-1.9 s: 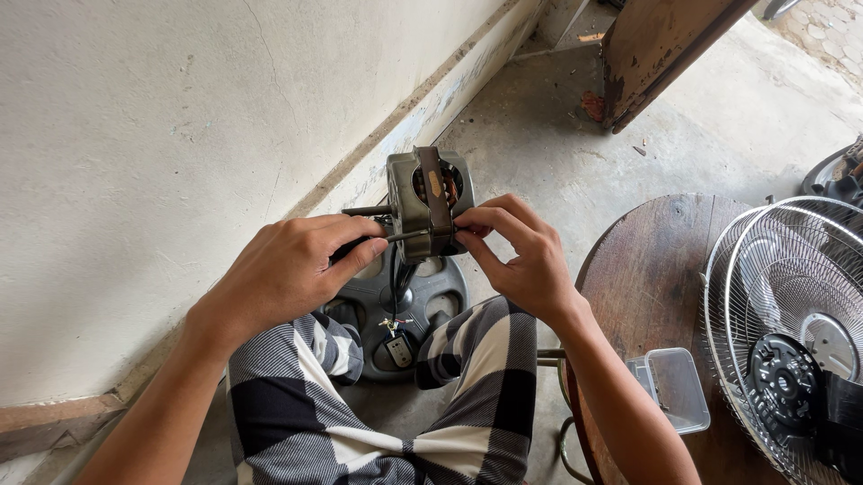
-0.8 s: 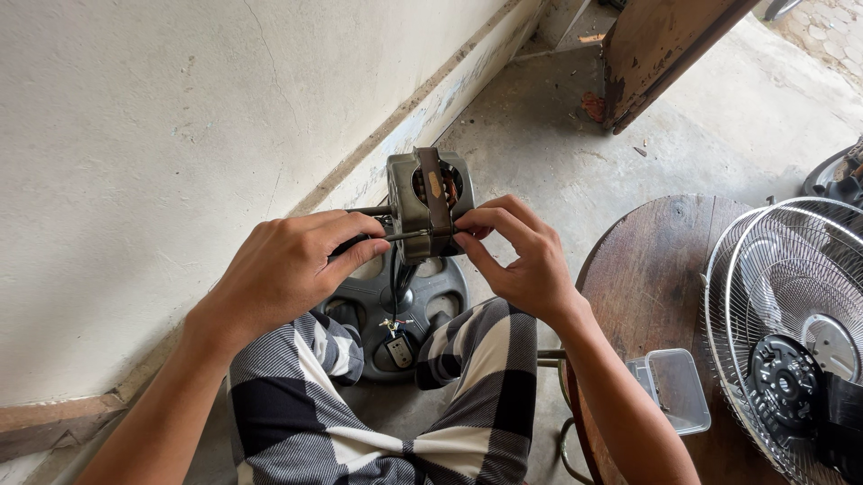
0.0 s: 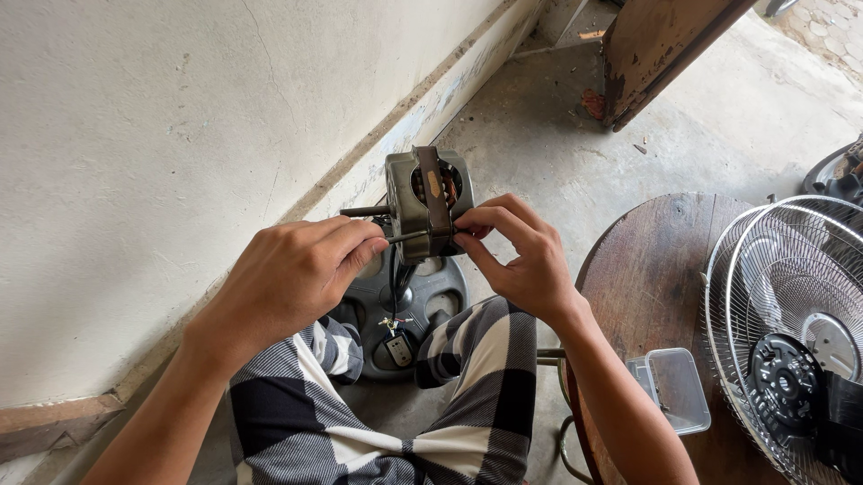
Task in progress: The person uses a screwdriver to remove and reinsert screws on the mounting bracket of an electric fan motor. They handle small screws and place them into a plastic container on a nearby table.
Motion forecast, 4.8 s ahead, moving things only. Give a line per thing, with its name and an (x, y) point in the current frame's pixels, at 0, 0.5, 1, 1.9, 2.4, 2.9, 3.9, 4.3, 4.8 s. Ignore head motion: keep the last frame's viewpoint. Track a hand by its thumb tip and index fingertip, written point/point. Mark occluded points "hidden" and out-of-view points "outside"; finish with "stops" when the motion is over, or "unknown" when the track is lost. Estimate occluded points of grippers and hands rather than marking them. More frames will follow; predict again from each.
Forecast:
black-handled screwdriver: (372, 242) (372, 243) (372, 245) (370, 283) (414, 336) (427, 379) (438, 393) (448, 399) (487, 403)
small metal nut: hidden hidden hidden (463, 244) (464, 334) (476, 382) (483, 394) (494, 395) (542, 415)
left hand: (377, 258)/(376, 243) (377, 254)/(373, 247) (373, 256)/(371, 249) (391, 294)/(387, 280) (445, 345)/(441, 330) (466, 390)/(458, 373) (472, 401)/(473, 382) (480, 405)/(482, 385) (519, 409)/(521, 406)
right hand: (460, 240)/(460, 222) (461, 239)/(460, 221) (461, 238)/(461, 222) (467, 254)/(468, 235) (468, 338)/(468, 325) (476, 385)/(476, 372) (481, 399)/(482, 386) (491, 402)/(506, 383) (528, 415)/(551, 403)

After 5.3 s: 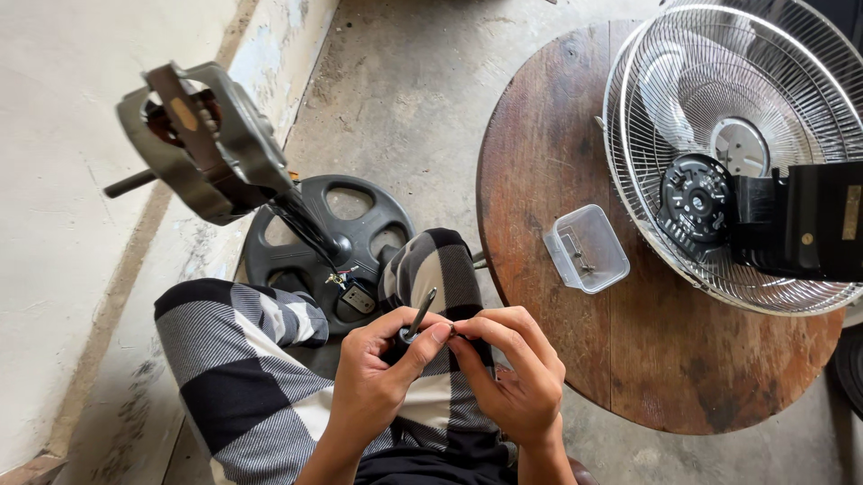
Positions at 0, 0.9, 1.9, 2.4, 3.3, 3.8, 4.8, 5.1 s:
black-handled screwdriver: (407, 333) (476, 293) (488, 276) (486, 277) (389, 289) (257, 293) (190, 242) (180, 241)
small metal nut: (453, 331) (517, 292) (517, 274) (515, 274) (522, 290) stops
left hand: (439, 332)/(448, 333) (500, 295)/(500, 298) (507, 277)/(501, 276) (506, 278)/(501, 276) (401, 284)/(412, 285) (264, 291)/(281, 282) (211, 244)/(196, 242) (203, 241)/(183, 243)
right hand: (452, 335)/(467, 320) (519, 300)/(530, 286) (521, 281)/(528, 268) (520, 281)/(526, 271) (455, 283)/(456, 268) (350, 258)/(343, 238) (282, 201)/(279, 176) (279, 199)/(273, 176)

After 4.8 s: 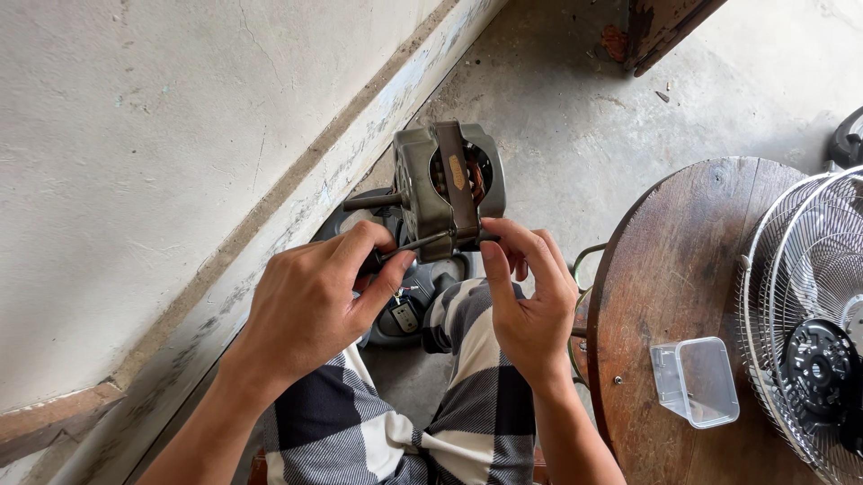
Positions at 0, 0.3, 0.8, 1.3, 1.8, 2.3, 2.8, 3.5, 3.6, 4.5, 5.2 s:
black-handled screwdriver: (383, 256) (378, 253) (371, 250) (372, 243) (376, 238) (379, 242) (381, 236) (380, 237) (380, 237) (375, 237) (373, 237)
left hand: (404, 265)/(384, 256) (400, 261)/(378, 256) (376, 275)/(360, 236) (387, 269)/(367, 235) (382, 259)/(369, 233) (392, 269)/(384, 236) (387, 250)/(384, 228) (385, 252)/(381, 232) (387, 249)/(385, 230) (398, 254)/(391, 232) (396, 244)/(394, 226)

